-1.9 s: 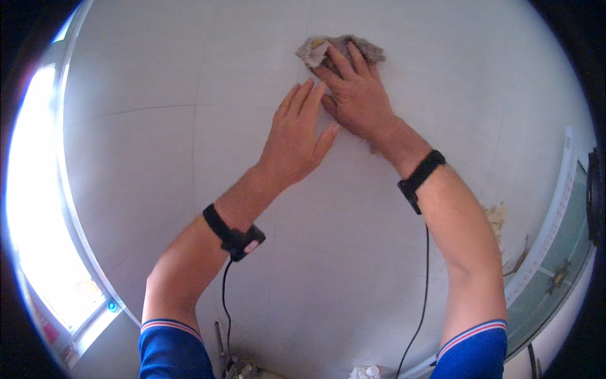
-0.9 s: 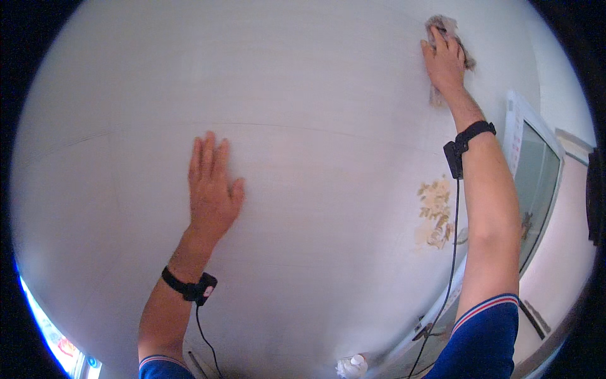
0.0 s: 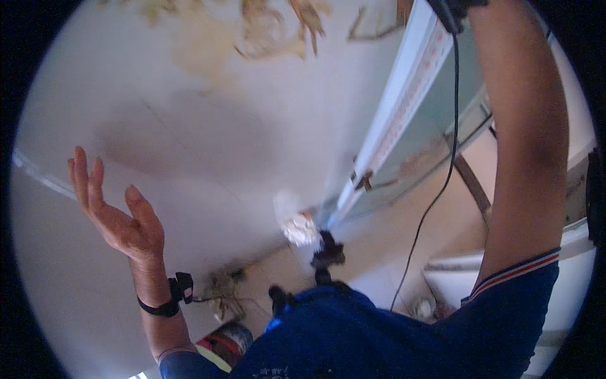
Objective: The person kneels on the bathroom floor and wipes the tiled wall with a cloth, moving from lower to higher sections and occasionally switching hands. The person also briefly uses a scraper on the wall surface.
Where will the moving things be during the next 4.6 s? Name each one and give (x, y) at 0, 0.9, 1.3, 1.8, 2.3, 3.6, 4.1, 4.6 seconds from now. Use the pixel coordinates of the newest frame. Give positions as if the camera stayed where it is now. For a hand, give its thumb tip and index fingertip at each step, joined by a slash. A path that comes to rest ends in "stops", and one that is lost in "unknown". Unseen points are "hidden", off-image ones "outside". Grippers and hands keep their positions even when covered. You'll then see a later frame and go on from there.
beige cleaning cloth: hidden hidden (335, 123) (347, 150) (350, 183) (413, 304) (421, 326) (430, 318)
frosted glass door with ornaments: (426, 123) (372, 177) (356, 192) (325, 191) (322, 207) (411, 281) (470, 275) (473, 259)
left hand: (131, 181)/(105, 152) (191, 228)/(191, 211) (198, 236)/(199, 222) (218, 236)/(219, 224) (237, 231)/(238, 218) (329, 185)/(324, 160) (324, 175)/(319, 155) (317, 177)/(310, 160)

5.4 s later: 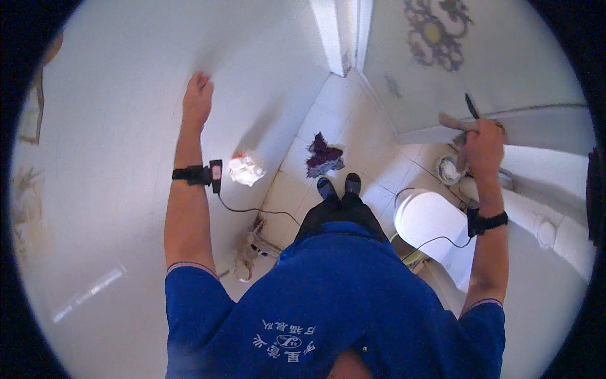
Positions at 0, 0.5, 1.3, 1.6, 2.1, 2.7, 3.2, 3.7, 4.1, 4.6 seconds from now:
beige cleaning cloth: (461, 128) (400, 156) hidden hidden (233, 167) (345, 213) (455, 205) (482, 172) (455, 174) (351, 166)
frosted glass door with ornaments: (454, 57) (425, 54) (280, 44) (264, 48) (271, 57) (381, 94) (438, 64) (457, 61) (440, 102) (440, 102)
left hand: (209, 83)/(200, 74) (235, 125)/(231, 115) (225, 222)/(222, 211) (227, 235)/(226, 226) (224, 219)/(223, 207) (223, 132)/(211, 118) (211, 131)/(204, 125) (208, 129)/(201, 125) (215, 132)/(204, 126) (231, 132)/(220, 125)
right hand: (474, 131)/(478, 121) (421, 158)/(425, 147) (240, 158)/(242, 148) (225, 150)/(226, 140) (242, 166)/(242, 157) (370, 219)/(366, 209) (479, 202)/(474, 186) (504, 178)/(502, 170) (471, 173)/(466, 165) (361, 152)/(355, 147)

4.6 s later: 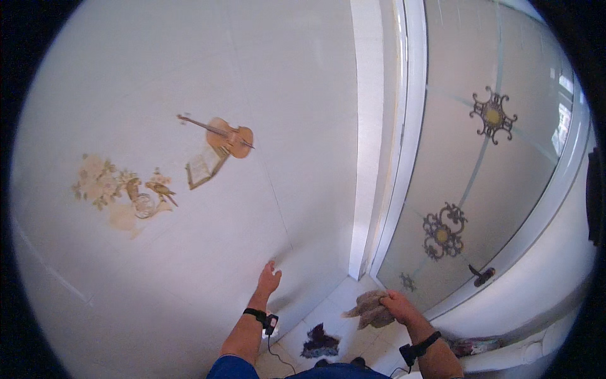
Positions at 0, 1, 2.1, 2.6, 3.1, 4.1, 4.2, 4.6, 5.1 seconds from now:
beige cleaning cloth: (371, 309) (391, 288) (343, 346) (304, 279) (266, 260) (292, 297) (295, 302) (309, 306) (312, 314)
frosted glass door with ornaments: (478, 161) (478, 161) (478, 161) (478, 161) (442, 262) (446, 236) (446, 234) stops
left hand: (281, 269)/(273, 260) (274, 267)/(266, 256) (340, 349)/(341, 336) (299, 281)/(293, 276) (266, 259)/(256, 257) (290, 296)/(283, 296) (292, 301)/(285, 300) (308, 304)/(297, 306) (311, 312)/(301, 313)
right hand: (381, 298)/(376, 297) (403, 276)/(396, 278) (354, 343)/(351, 340) (396, 353)/(394, 352) (474, 285)/(479, 279) (481, 269)/(488, 264) (481, 267)/(488, 260) (485, 256)/(491, 251) (484, 252)/(491, 245)

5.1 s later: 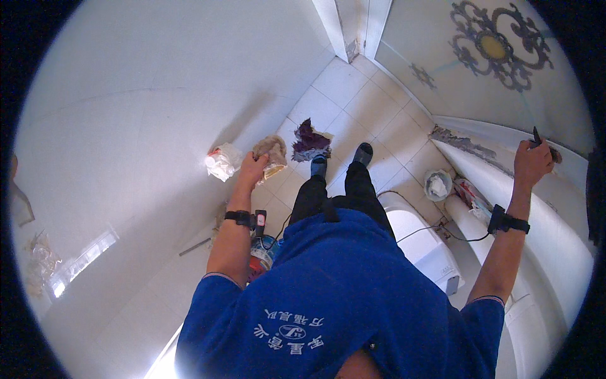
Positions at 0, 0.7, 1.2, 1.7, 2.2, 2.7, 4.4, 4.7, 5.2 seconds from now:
beige cleaning cloth: (271, 154) (266, 163) (274, 172) (309, 166) (285, 159) (283, 137) (327, 71) (326, 71) (330, 66)
frosted glass door with ornaments: (488, 62) (398, 75) stops
left hand: (266, 155)/(259, 154) (259, 164)/(256, 162) (265, 167)/(267, 171) (303, 172)/(309, 165) (283, 162)/(283, 161) (280, 137)/(284, 142) (328, 76)/(325, 72) (324, 67)/(326, 66) (331, 72)/(327, 67)
right hand: (532, 140)/(544, 139) (440, 165)/(453, 148) (318, 209)/(327, 195) (311, 182)/(315, 176) (333, 171)/(337, 165) (311, 168)/(314, 165) (320, 136)/(318, 136) (317, 138)/(316, 140) (322, 133)/(320, 133)

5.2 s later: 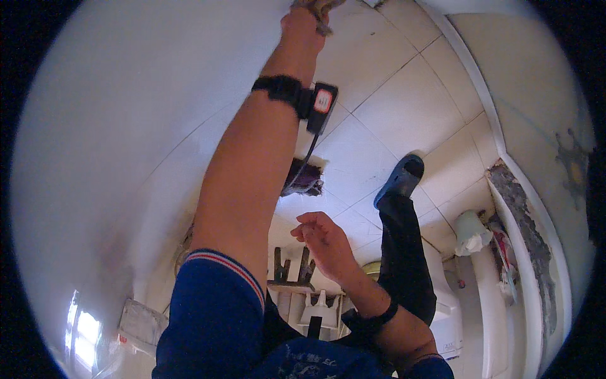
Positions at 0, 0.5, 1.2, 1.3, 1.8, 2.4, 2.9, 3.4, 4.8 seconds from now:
beige cleaning cloth: (320, 9) (218, 144) (268, 56) (274, 47) outside (213, 138) (193, 187) (256, 46) outside
left hand: (323, 24)/(312, 11) (208, 153)/(211, 149) (255, 60)/(257, 56) (262, 44)/(266, 43) outside (198, 150)/(203, 143) (181, 190)/(186, 182) (235, 42)/(245, 36) unknown
right hand: (303, 228)/(299, 222) (300, 234)/(294, 226) (315, 227)/(307, 219) (317, 227)/(308, 218) (322, 220)/(315, 213) (308, 225)/(301, 219) (306, 226)/(300, 219) (316, 223)/(309, 215) (314, 215)/(306, 206)

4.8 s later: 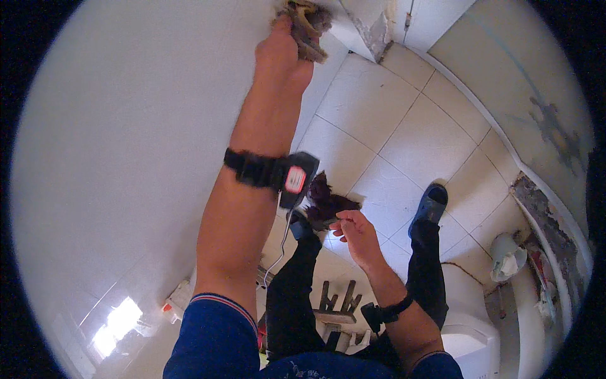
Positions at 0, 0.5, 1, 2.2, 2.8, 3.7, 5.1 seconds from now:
beige cleaning cloth: (308, 26) (293, 47) (318, 64) (254, 94) (252, 104) (225, 146) (270, 199)
left hand: (285, 14)/(302, 9) (272, 48)/(283, 38) (303, 60)/(311, 59) (232, 112)/(246, 95) (236, 125)/(251, 109) (211, 164)/(219, 141) (265, 225)/(261, 205)
right hand: (343, 221)/(338, 216) (343, 223)/(338, 217) (342, 226)/(337, 221) (339, 225)/(334, 221) (336, 227)/(332, 223) (335, 233)/(330, 228) (264, 210)/(278, 186)

